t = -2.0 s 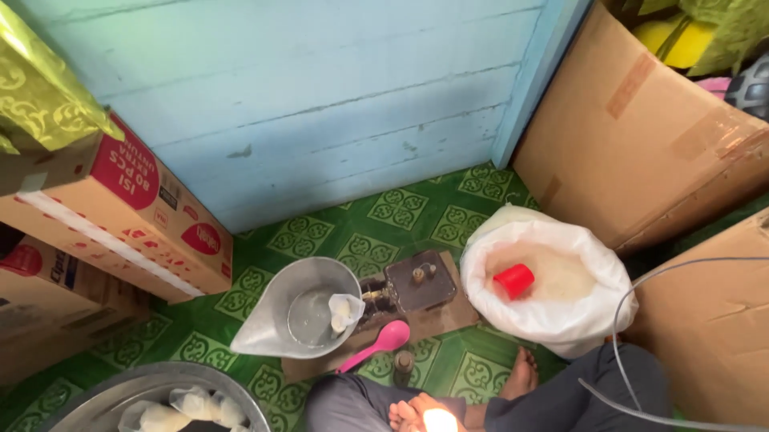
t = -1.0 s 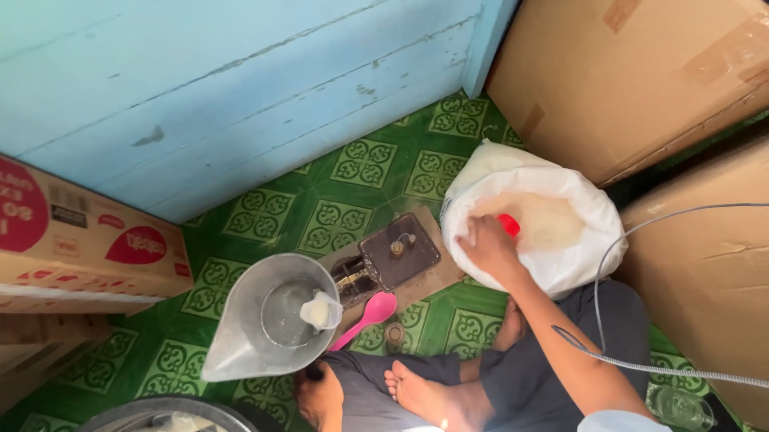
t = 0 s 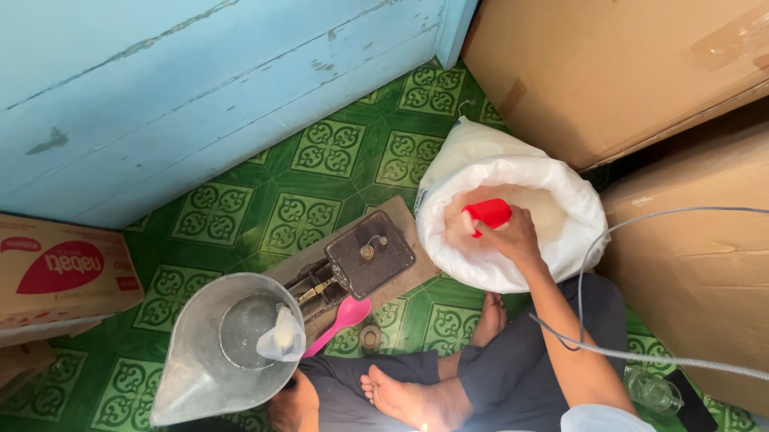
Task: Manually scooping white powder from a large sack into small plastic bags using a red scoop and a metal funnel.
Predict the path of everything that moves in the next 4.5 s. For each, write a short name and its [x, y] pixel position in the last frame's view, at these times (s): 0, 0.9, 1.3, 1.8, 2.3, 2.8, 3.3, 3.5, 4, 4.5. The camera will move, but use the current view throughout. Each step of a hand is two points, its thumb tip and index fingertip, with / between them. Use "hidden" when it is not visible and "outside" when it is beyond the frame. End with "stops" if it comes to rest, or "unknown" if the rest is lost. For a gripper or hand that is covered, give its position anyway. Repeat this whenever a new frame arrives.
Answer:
red plastic scoop cup: [487, 216] [477, 211] [388, 227] [324, 278] [309, 287] [311, 284] [313, 282] [311, 285] [311, 281] [363, 248]
left hand: [288, 365]/[288, 388] [287, 367]/[284, 393] [286, 377]/[283, 399] [277, 384]/[283, 393] [265, 382]/[273, 388] [276, 379]/[274, 384] [275, 379]/[273, 385] [277, 378]/[274, 384] [278, 378]/[276, 383] [279, 382]/[286, 390]
right hand: [479, 228]/[499, 211] [480, 227]/[489, 213] [376, 264]/[383, 231] [278, 370]/[276, 301] [254, 402]/[248, 326] [257, 397]/[252, 322] [263, 392]/[255, 320] [254, 400]/[247, 325] [256, 394]/[250, 320] [334, 305]/[345, 256]

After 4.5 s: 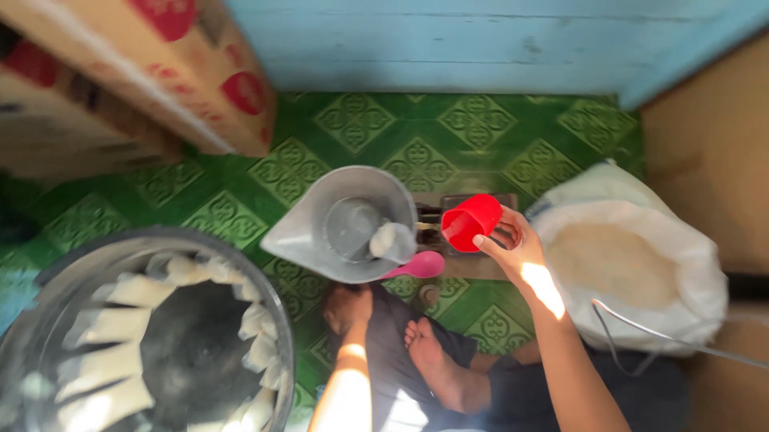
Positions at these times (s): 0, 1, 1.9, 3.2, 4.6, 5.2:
red plastic scoop cup: [471, 223] [599, 253] [615, 266] [430, 217] [410, 217] [410, 219]
right hand: [469, 240]/[492, 210] [576, 261]/[620, 249] [612, 280]/[633, 275] [420, 251]/[455, 196] [401, 255]/[435, 197] [403, 255]/[436, 199]

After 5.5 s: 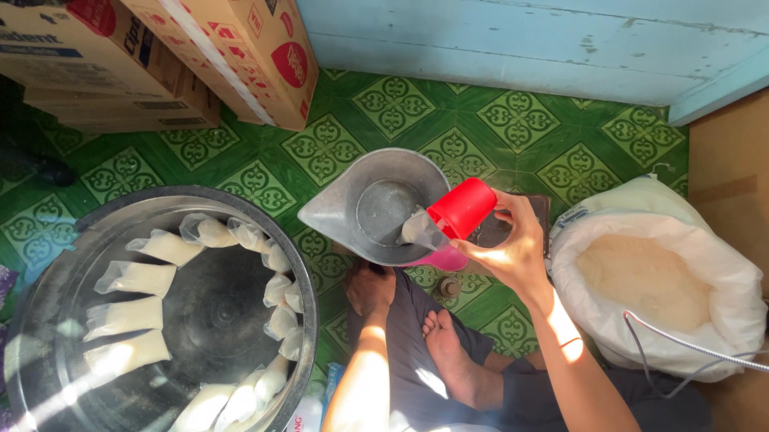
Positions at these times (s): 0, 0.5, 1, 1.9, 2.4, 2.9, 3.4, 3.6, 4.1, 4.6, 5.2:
red plastic scoop cup: [461, 209] [519, 228] [684, 277] [619, 271] [663, 281] [610, 242] [497, 205] [471, 203] [444, 203] stops
left hand: [383, 262]/[374, 264] [381, 265]/[371, 274] [384, 256]/[366, 274] [383, 259]/[364, 277] [381, 258]/[364, 278] [380, 259]/[363, 278] [381, 257]/[369, 267] [383, 259]/[374, 269] [378, 259]/[368, 260] stops
right hand: [450, 245]/[488, 193] [515, 249]/[545, 221] [652, 288]/[715, 286] [601, 281]/[632, 275] [659, 294]/[679, 292] [611, 261]/[632, 251] [485, 237]/[527, 195] [458, 238]/[501, 187] [434, 237]/[472, 182] stops

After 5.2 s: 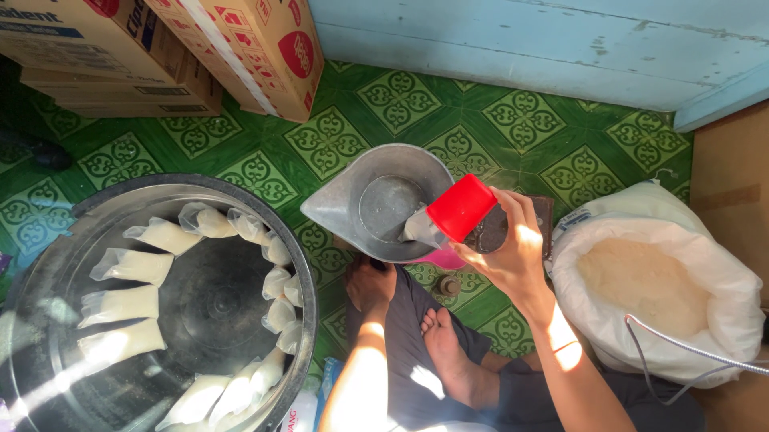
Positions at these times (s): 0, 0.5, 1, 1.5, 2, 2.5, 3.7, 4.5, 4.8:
red plastic scoop cup: [460, 208] [477, 211] [563, 250] [653, 278] [622, 276] [646, 284] [503, 211] [456, 207] [457, 205]
left hand: [383, 259]/[374, 261] [386, 259]/[377, 263] [383, 259]/[369, 274] [381, 252]/[361, 273] [382, 254]/[361, 273] [381, 255]/[363, 271] [382, 258]/[370, 270] [381, 257]/[371, 260] [380, 258]/[370, 261]
right hand: [449, 242]/[490, 188] [470, 242]/[503, 199] [559, 268]/[588, 254] [627, 297]/[683, 282] [602, 284]/[640, 280] [640, 298]/[660, 297] [491, 243]/[534, 201] [446, 244]/[486, 189] [445, 244]/[488, 187]

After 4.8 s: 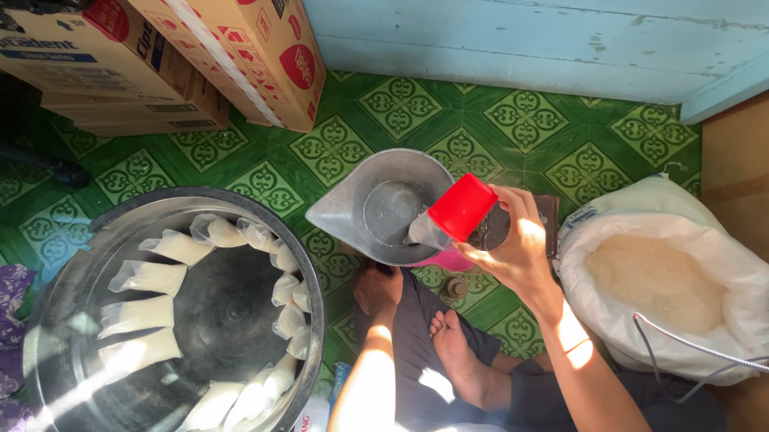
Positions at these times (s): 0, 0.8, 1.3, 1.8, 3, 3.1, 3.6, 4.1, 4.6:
red plastic scoop cup: [461, 206] [461, 206] [488, 212] [625, 253] [625, 273] [630, 274] [662, 273] [569, 221] [469, 207]
left hand: [390, 261]/[380, 265] [391, 263]/[380, 264] [390, 262]/[380, 271] [395, 257]/[376, 272] [385, 257]/[366, 275] [385, 258]/[365, 275] [385, 256]/[368, 274] [383, 260]/[373, 274] [383, 258]/[375, 266]
right hand: [451, 245]/[490, 188] [451, 244]/[489, 186] [483, 241]/[513, 201] [617, 268]/[654, 262] [612, 283]/[636, 275] [623, 284]/[647, 281] [656, 287]/[684, 286] [558, 239]/[597, 220] [450, 243]/[497, 187]

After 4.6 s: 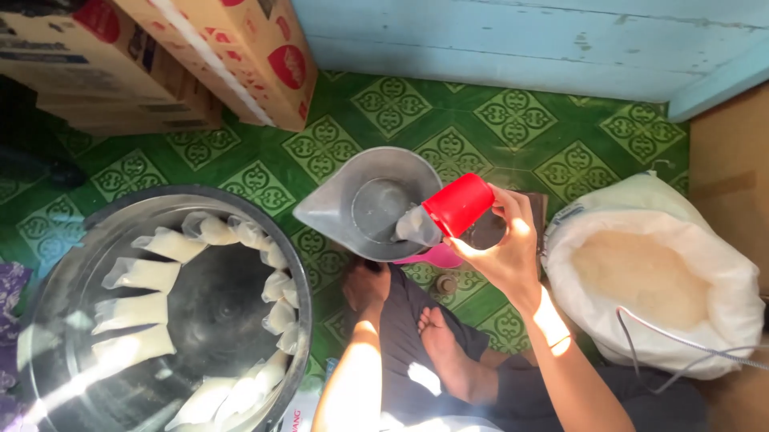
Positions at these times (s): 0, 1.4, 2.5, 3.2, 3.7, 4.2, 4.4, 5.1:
red plastic scoop cup: [458, 204] [525, 232] [645, 273] [623, 272] [642, 265] [553, 213] [505, 205] [430, 204]
right hand: [441, 239]/[485, 184] [516, 252]/[549, 229] [620, 287]/[672, 277] [611, 283]/[640, 281] [631, 283]/[666, 276] [540, 239]/[584, 206] [493, 239]/[537, 192] [429, 243]/[458, 181]

